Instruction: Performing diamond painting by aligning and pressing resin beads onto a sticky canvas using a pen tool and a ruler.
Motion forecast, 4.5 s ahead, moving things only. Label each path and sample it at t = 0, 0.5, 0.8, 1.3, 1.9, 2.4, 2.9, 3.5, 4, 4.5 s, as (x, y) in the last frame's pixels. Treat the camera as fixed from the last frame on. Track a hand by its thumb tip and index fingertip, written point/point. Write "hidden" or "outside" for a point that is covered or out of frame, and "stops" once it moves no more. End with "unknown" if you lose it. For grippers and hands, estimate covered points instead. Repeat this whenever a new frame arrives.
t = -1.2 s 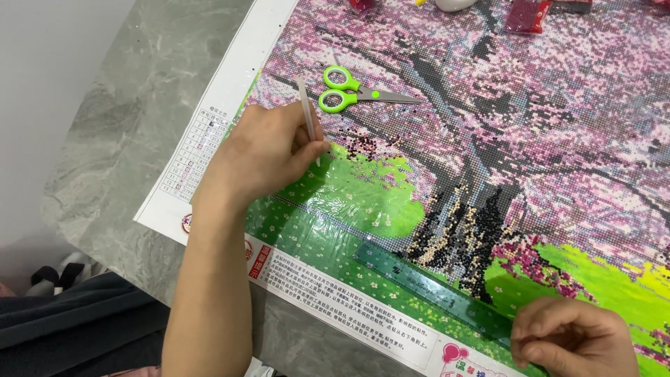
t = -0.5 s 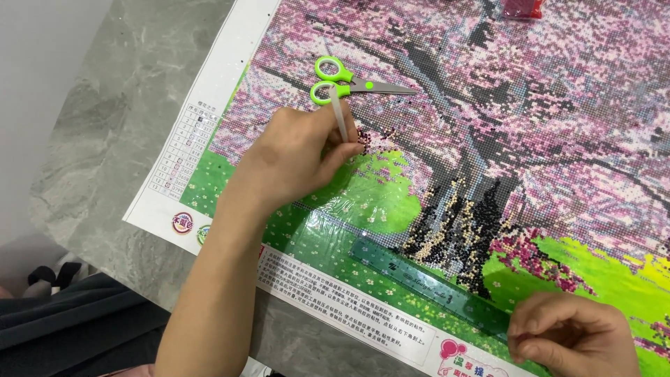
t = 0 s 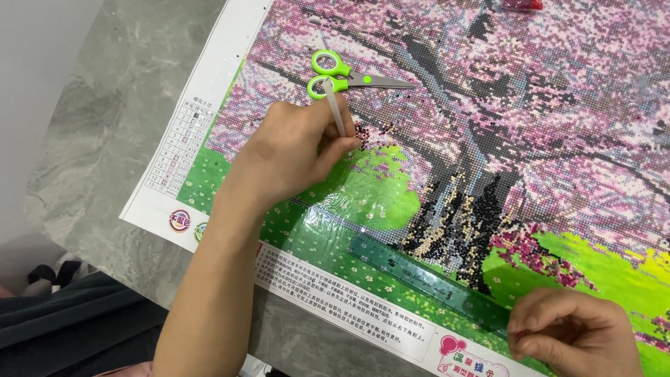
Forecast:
translucent white diamond painting pen: (337, 114) (339, 115) (339, 115) (338, 113) (423, 180) (538, 201) (515, 206) (515, 208) (507, 203) (526, 220)
left hand: (356, 141)/(349, 137) (357, 143)/(349, 137) (359, 145)/(351, 137) (366, 147)/(356, 139) (473, 233)/(463, 218) (582, 236)/(566, 225) (558, 228)/(551, 216) (555, 224)/(549, 215) (550, 222)/(543, 214) (569, 235)/(566, 224)
right hand: (519, 349)/(528, 331) (519, 351)/(528, 331) (518, 350)/(526, 330) (519, 351)/(526, 332) (522, 354)/(535, 341) (538, 356)/(520, 340) (547, 316)/(535, 310) stops

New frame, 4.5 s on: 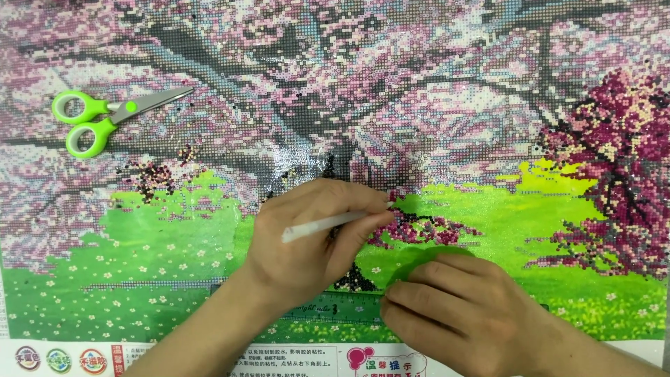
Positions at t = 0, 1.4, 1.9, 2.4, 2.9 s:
translucent white diamond painting pen: (335, 221) (328, 197) (330, 194) (328, 193) (296, 231)
left hand: (388, 218)/(380, 206) (381, 204)/(379, 195) (383, 203)/(380, 194) (379, 206)/(377, 194) (370, 249)/(381, 245)
right hand: (394, 322)/(387, 314) (453, 223)/(406, 200) (448, 219)/(404, 205) (448, 225)/(395, 201) (418, 291)/(419, 237)

